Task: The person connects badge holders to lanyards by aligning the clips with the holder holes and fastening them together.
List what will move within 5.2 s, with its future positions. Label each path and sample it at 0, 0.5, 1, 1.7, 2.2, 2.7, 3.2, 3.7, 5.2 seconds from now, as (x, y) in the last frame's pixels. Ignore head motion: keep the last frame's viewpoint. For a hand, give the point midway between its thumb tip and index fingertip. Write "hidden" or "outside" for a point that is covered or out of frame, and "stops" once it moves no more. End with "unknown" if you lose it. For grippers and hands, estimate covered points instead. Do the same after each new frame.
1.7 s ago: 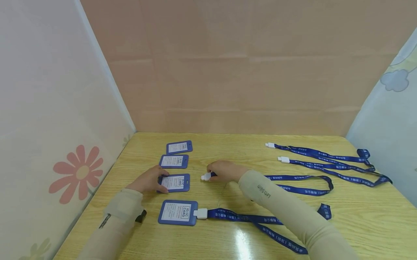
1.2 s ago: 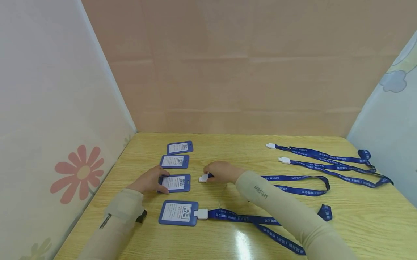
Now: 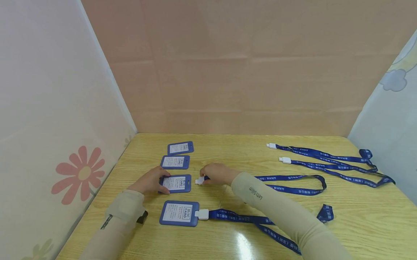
blue lanyard with white clip: (272, 178) (272, 178) (269, 177) (267, 177) (266, 177) (264, 176) (263, 176) (262, 176) (258, 181)
right hand: (205, 185) (203, 185) (201, 185) (200, 187) (200, 187) (200, 186) (200, 186) (199, 186) (230, 164)

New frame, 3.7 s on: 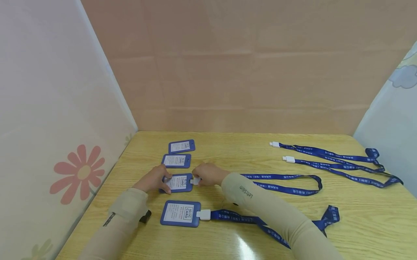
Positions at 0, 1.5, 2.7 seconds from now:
left hand: (173, 187) (174, 188) (178, 161)
right hand: (200, 186) (232, 163) (293, 163)

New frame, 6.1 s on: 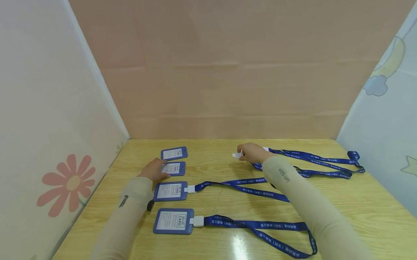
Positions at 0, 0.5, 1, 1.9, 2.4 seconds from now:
blue lanyard with white clip: (304, 173) (297, 172) (289, 171) (279, 170) (275, 170)
right hand: (242, 158) (236, 158) (229, 160) (220, 162) (217, 163)

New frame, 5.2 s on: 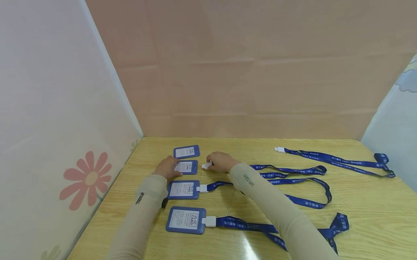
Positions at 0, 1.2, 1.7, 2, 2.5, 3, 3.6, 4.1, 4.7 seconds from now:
blue lanyard with white clip: (270, 170) (267, 170) (266, 170) (265, 170) (263, 170) (262, 169) (261, 169) (260, 169) (256, 169)
right hand: (210, 169) (206, 170) (205, 169) (205, 170) (204, 170) (203, 169) (203, 169) (204, 172) (245, 151)

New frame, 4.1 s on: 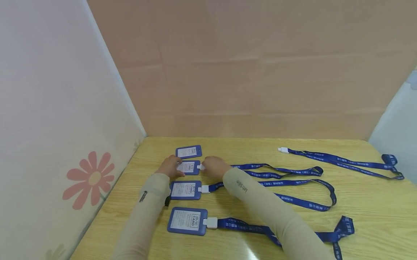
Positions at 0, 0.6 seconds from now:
right hand: (206, 172) (247, 151)

